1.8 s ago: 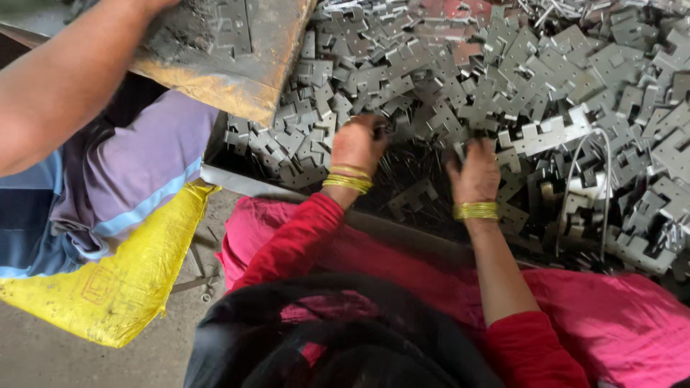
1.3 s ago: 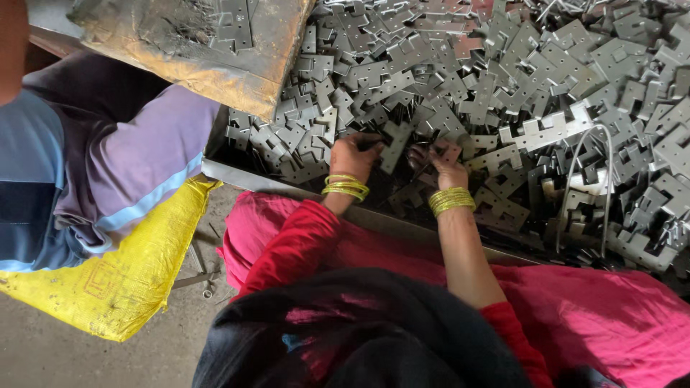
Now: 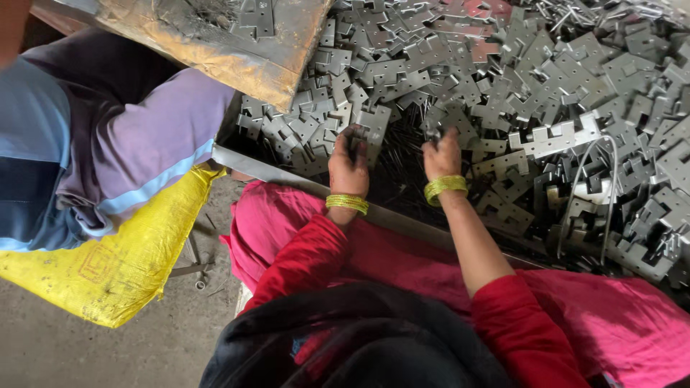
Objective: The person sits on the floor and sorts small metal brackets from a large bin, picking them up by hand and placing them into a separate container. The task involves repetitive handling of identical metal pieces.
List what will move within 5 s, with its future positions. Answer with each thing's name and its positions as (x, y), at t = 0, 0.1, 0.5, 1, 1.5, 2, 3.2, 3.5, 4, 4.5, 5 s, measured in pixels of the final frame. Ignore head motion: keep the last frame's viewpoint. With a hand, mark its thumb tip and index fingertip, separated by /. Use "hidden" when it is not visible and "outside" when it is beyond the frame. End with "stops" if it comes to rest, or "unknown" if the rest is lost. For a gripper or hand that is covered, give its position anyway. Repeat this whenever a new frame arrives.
steel hinge bracket: (371, 131) (366, 132) (371, 135) (316, 57) outside hidden hidden hidden hidden hidden hidden
steel hinge bracket: hidden hidden (472, 147) (445, 170) (452, 163) (454, 163) (410, 160) (394, 145) (381, 128) outside hidden
left hand: (359, 143)/(352, 126) (358, 144)/(353, 126) (360, 145)/(355, 127) outside (389, 110)/(385, 105) (402, 118)/(402, 117) (403, 167)/(400, 149) (392, 158)/(383, 136) (382, 146)/(368, 126) outside (419, 125)/(419, 120)
right hand: (422, 143)/(435, 130) (410, 149)/(418, 139) (455, 142)/(462, 137) (453, 161)/(455, 154) (443, 161)/(444, 157) (447, 166)/(446, 159) (430, 154)/(431, 151) (496, 162)/(494, 157) (429, 175)/(431, 177) (429, 175)/(438, 172) (472, 166)/(473, 162)

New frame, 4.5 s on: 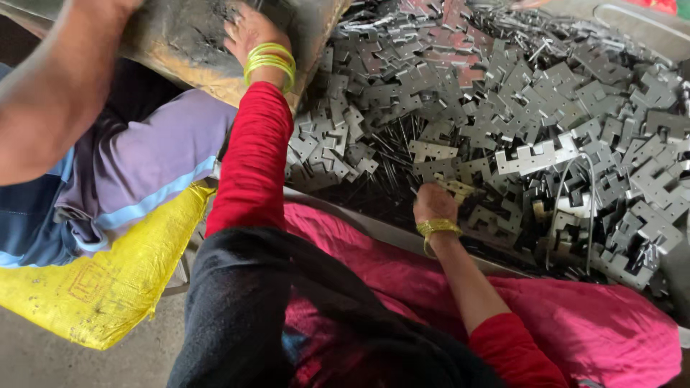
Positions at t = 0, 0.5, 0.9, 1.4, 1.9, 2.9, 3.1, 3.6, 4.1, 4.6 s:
steel hinge bracket: hidden (456, 202) (454, 192) (423, 176) (399, 166) (243, 41) stops
steel hinge bracket: hidden hidden hidden hidden hidden hidden hidden (500, 187) (434, 175) (423, 177)
left hand: (283, 30)/(246, 3) (411, 149)/(411, 144) (403, 126)/(403, 115) (415, 180)/(407, 163) (387, 180)/(382, 161) (297, 99)/(268, 66) (366, 147)/(369, 131) (423, 170)/(422, 171) (413, 188)/(400, 175) (392, 193)/(393, 171)
right hand: (422, 196)/(430, 193) (462, 187)/(462, 183) (453, 179)/(451, 178) (432, 169)/(429, 174) (488, 191)/(491, 186) (397, 186)/(404, 179) (420, 185)/(421, 178) (519, 173)/(520, 173) (428, 170)/(422, 176) (511, 158)/(535, 172)

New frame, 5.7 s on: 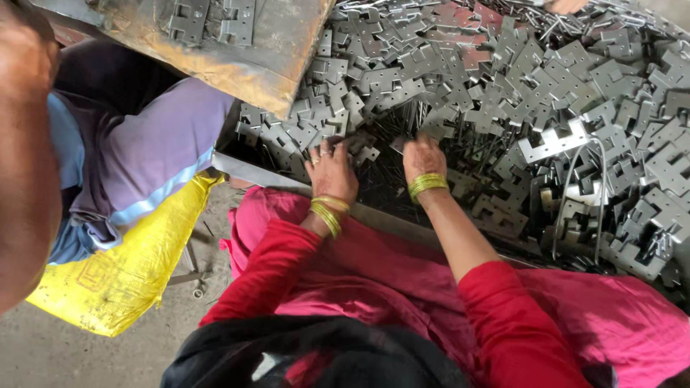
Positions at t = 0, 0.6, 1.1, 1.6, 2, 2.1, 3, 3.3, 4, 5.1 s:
steel hinge bracket: hidden (501, 188) (470, 193) (470, 181) (440, 183) (451, 174) (417, 150) (266, 2) (264, 21) hidden
steel hinge bracket: hidden hidden hidden hidden hidden hidden hidden (525, 160) (471, 167) (449, 176)
left hand: (343, 159)/(339, 132) (382, 135)/(380, 136) (421, 140)/(428, 131) (413, 142)/(413, 137) (444, 183)/(426, 164) (448, 187)/(427, 168) (404, 164)/(393, 152) (259, 29)/(247, 23) (385, 137)/(386, 135) (433, 178)/(418, 165)
right hand: (410, 149)/(416, 142) (520, 166)/(519, 163) (474, 181)/(473, 177) (465, 176)/(460, 184) (459, 174)/(449, 184) (454, 173)/(447, 175) (541, 162)/(544, 157) (544, 149)/(539, 146) (450, 163)/(463, 162) (454, 168)/(441, 169)

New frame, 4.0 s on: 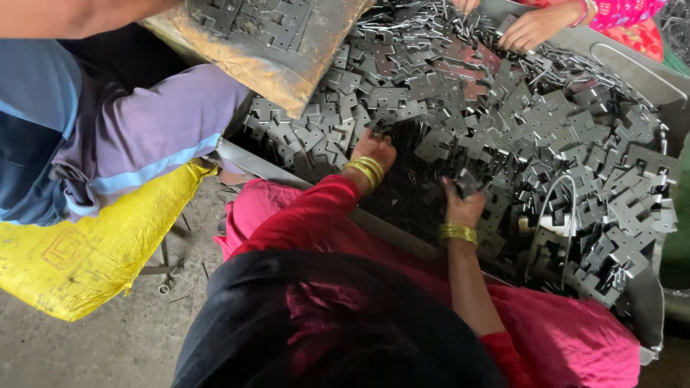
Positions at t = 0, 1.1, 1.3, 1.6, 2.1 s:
steel hinge bracket: (461, 185) (439, 193) (411, 172) (388, 162) (400, 159)
left hand: (385, 148)/(386, 147) (426, 192)/(413, 178) (404, 188)/(396, 171) (386, 173)/(378, 158) (399, 174)/(389, 155)
right hand: (443, 180)/(454, 181) (444, 185)/(431, 186) (416, 174)/(413, 171) (450, 190)/(450, 179) (492, 200)/(523, 200)

